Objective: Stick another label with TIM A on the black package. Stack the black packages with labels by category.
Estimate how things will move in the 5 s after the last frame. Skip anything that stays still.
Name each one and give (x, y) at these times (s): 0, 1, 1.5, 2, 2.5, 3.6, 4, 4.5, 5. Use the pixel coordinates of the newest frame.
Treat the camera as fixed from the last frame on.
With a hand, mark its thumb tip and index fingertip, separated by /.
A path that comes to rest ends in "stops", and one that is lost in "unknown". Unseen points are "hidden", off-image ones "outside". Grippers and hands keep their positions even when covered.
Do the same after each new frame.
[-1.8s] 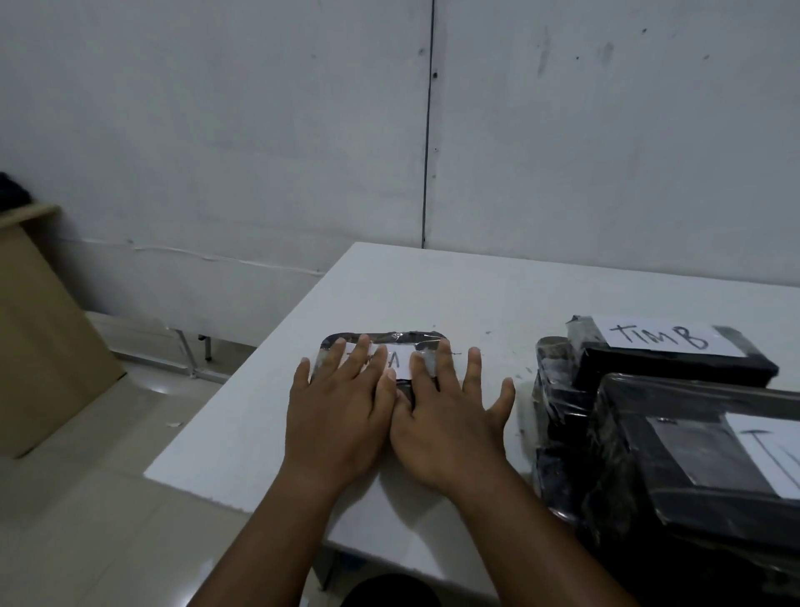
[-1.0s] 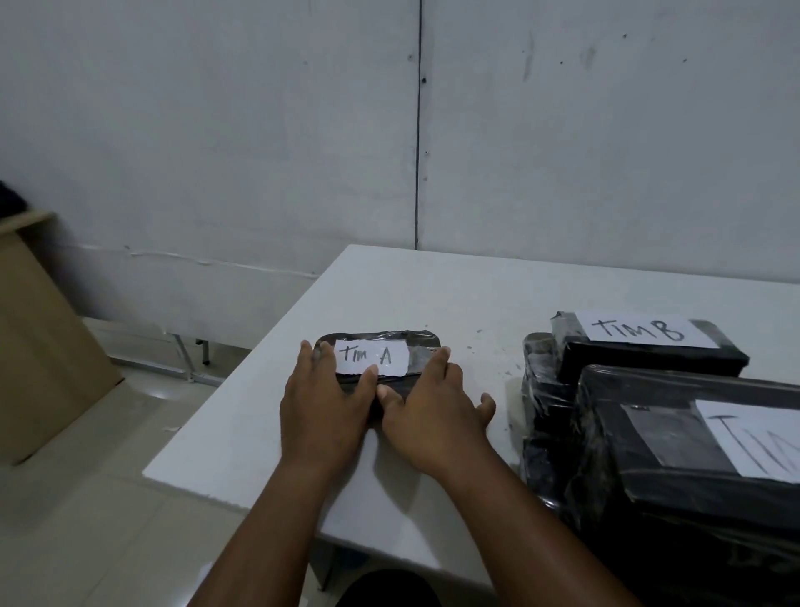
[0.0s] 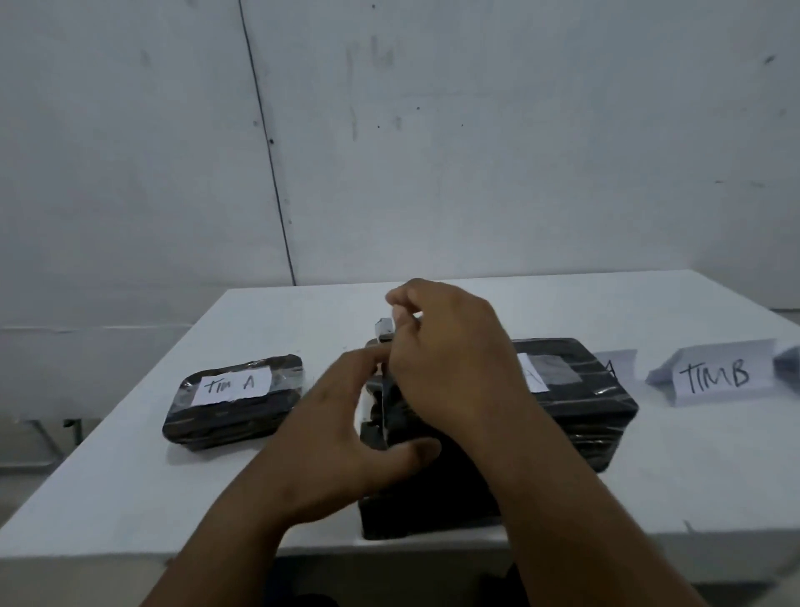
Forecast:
small rounded black package labeled TIM A: (235, 400) (235, 400) (235, 400) (249, 381) (270, 292) (210, 348) (207, 348) (195, 318) (313, 194)
large black box package labeled TIM A: (531, 403) (297, 363) (154, 345) (141, 376) (134, 415) (237, 417) (237, 421) (216, 392) (305, 295)
left hand: (435, 446)/(414, 346) (258, 440)/(205, 312) (89, 399)/(9, 321) (87, 420)/(10, 361) (76, 463)/(20, 392) (132, 383)/(135, 344) (92, 362)/(141, 366) (82, 329)/(137, 329) (192, 221)/(256, 249)
right hand: (399, 309)/(384, 300) (302, 321)/(302, 307) (273, 329)/(292, 312) (299, 365)/(312, 374) (325, 288)/(328, 298) (276, 313)/(282, 336) (271, 312)/(290, 325) (271, 291)/(282, 337) (428, 170)/(427, 233)

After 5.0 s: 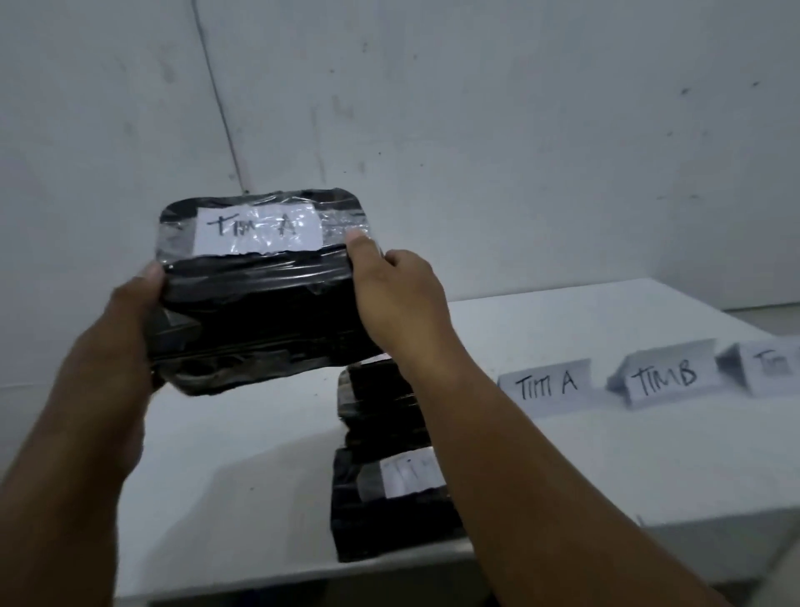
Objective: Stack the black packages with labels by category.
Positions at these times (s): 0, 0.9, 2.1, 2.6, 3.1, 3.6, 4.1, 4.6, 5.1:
small rounded black package labeled TIM A: (262, 250) (536, 249) (512, 289) stops
large black box package labeled TIM A: (265, 335) (542, 298) (513, 327) stops
small black box package labeled TIM B: (381, 386) (381, 386) (381, 386) (381, 386) (381, 386) (406, 376) (432, 387) (439, 408) (424, 441)
left hand: (158, 282)/(216, 300) (488, 259)/(492, 279) (463, 258)/(443, 277) (394, 327)/(379, 304) (383, 389)/(353, 352) (380, 383)/(363, 364) (400, 430)/(370, 368) (360, 392)/(371, 384) (381, 438)/(359, 479)
right hand: (360, 223)/(368, 273) (589, 238)/(581, 267) (540, 249)/(560, 256) (461, 338)/(471, 324) (436, 383)/(455, 339) (461, 352)/(462, 357) (473, 367)/(474, 358) (488, 383)/(492, 379) (471, 410)/(484, 401)

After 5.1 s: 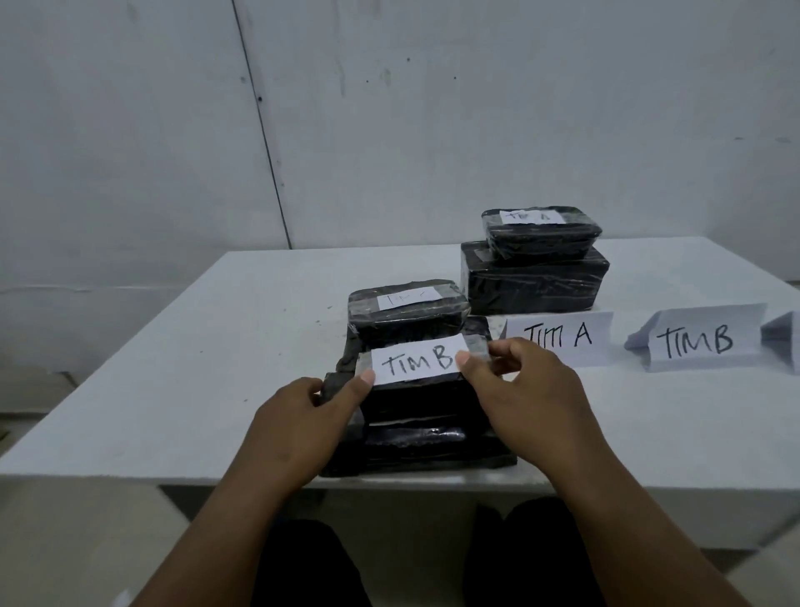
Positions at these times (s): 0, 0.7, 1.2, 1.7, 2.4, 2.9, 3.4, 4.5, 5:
small black box package labeled TIM B: (419, 377) (421, 376) (641, 234) (771, 185) (684, 242) (660, 262) (684, 251) (664, 253) (664, 253)
wide flat black package labeled TIM B: (419, 441) (420, 442) (621, 313) (756, 248) (677, 288) (664, 306) (681, 295) (661, 288) (661, 288)
left hand: (364, 364)/(342, 403) (370, 366)/(344, 425) (625, 201)/(532, 283) (683, 208)/(702, 213) unknown
right hand: (465, 347)/(484, 341) (479, 350)/(484, 331) (755, 197)/(725, 204) outside (739, 220)/(735, 236) (720, 253)/(703, 265) (719, 234)/(696, 236) (429, 286)/(443, 274) (427, 305)/(442, 300)

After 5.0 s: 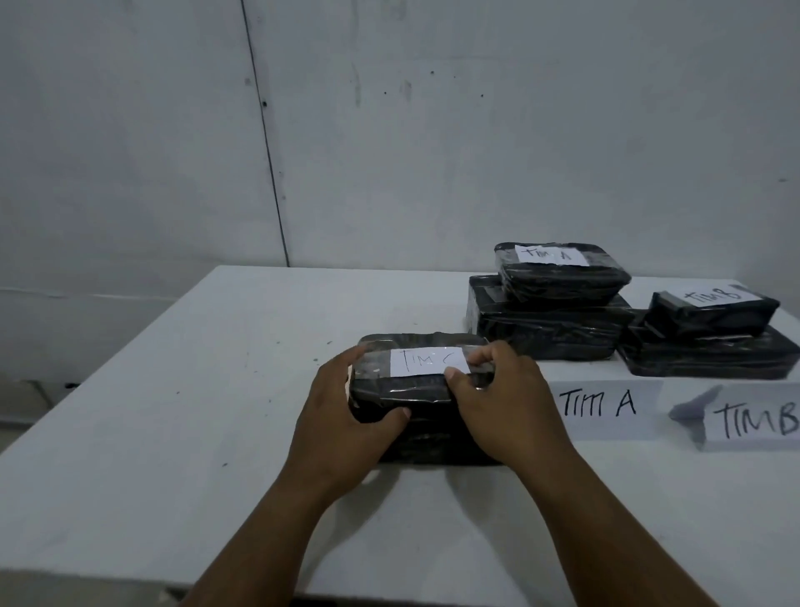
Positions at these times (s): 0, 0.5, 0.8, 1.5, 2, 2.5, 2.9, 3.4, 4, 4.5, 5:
rounded black package labeled TIM C: (421, 372) (418, 372) (406, 326) (669, 198) outside outside outside outside outside (792, 316) (763, 296)
flat rectangular black package: (425, 438) (411, 436) (397, 389) (599, 280) outside outside outside outside (797, 373) (779, 364) (756, 337)
left hand: (405, 413)/(365, 343) (365, 372)/(366, 366) (350, 342)/(338, 308) (673, 182)/(607, 134) outside outside outside outside/(799, 297) (783, 348)/(773, 307) (774, 350)/(773, 310) (733, 321)/(737, 298)
right hand: (451, 365)/(467, 357) (449, 376)/(478, 350) (453, 345)/(486, 312) outside outside outside outside outside outside outside outside

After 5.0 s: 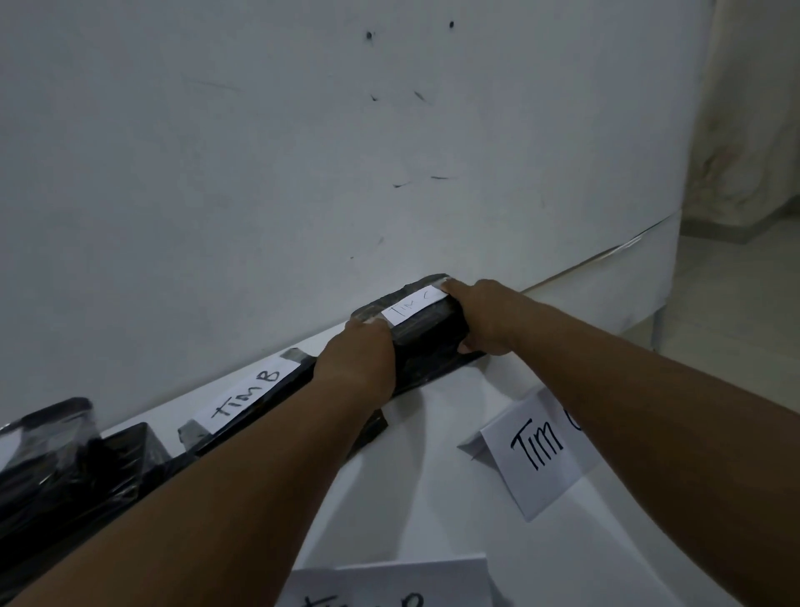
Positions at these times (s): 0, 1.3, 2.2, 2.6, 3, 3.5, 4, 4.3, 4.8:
small black box package labeled TIM B: (248, 403) (248, 403) (248, 403) (270, 399) (269, 397) (257, 375) (256, 353) (258, 350) (259, 346)
wide flat black package labeled TIM B: (238, 444) (238, 444) (238, 444) (271, 475) (268, 470) (265, 433) (262, 405) (261, 401) (249, 417)
rounded black package labeled TIM C: (412, 315) (399, 306) stops
flat rectangular black package: (428, 363) (425, 340) stops
folded paper sign TIM B: (385, 591) (385, 591) outside outside stops
left hand: (382, 368)/(381, 336) (329, 549)/(333, 502) (323, 557)/(312, 492) (216, 506)/(215, 401) (192, 481)/(220, 408) (189, 450)/(207, 383) (194, 429)/(206, 360) (190, 429)/(199, 337) (190, 396)/(206, 336)
right hand: (459, 353)/(443, 280) (371, 579)/(368, 511) (377, 535)/(364, 513) (311, 457)/(281, 404) (329, 442)/(274, 372) (310, 415)/(264, 350) (298, 391)/(270, 328) (297, 390)/(269, 321) (251, 395)/(229, 327)

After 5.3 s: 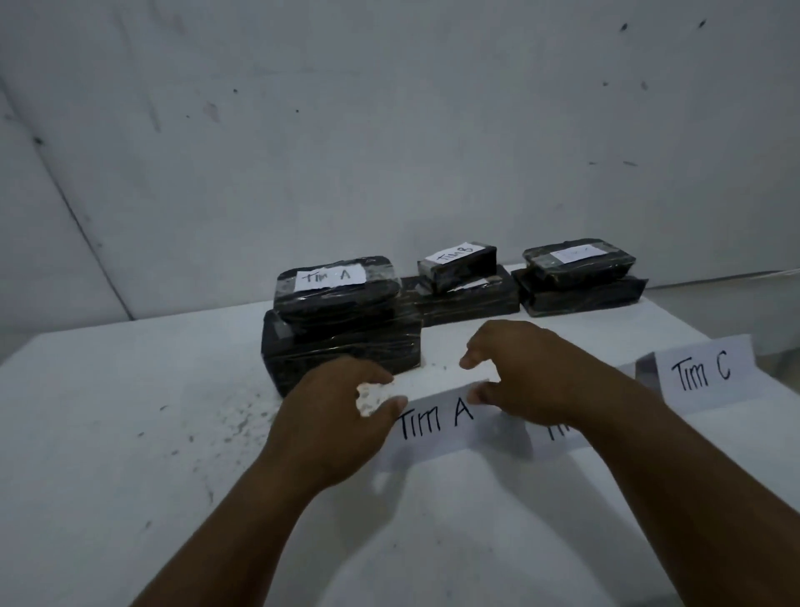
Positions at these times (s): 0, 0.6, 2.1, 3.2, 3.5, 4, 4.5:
small rounded black package labeled TIM A: (336, 289) (336, 289) (325, 277) (325, 261) stops
large black box package labeled TIM A: (341, 342) (341, 342) (336, 331) (333, 312) (330, 310) (312, 317) (312, 317)
folded paper sign TIM A: (435, 423) (413, 435) (390, 459) (390, 459) (390, 459) (390, 459) (374, 464)
left hand: (406, 394)/(391, 373) (362, 414)/(368, 423) (309, 336)/(292, 274) (309, 313)/(297, 250) (304, 314)/(255, 248) (324, 438)/(317, 421) (305, 437)/(311, 435)
right hand: (462, 394)/(456, 359) (451, 398)/(443, 400) (391, 323)/(371, 261) (387, 305)/(373, 245) (386, 301)/(377, 223) (358, 411)/(374, 397) (359, 430)/(356, 429)

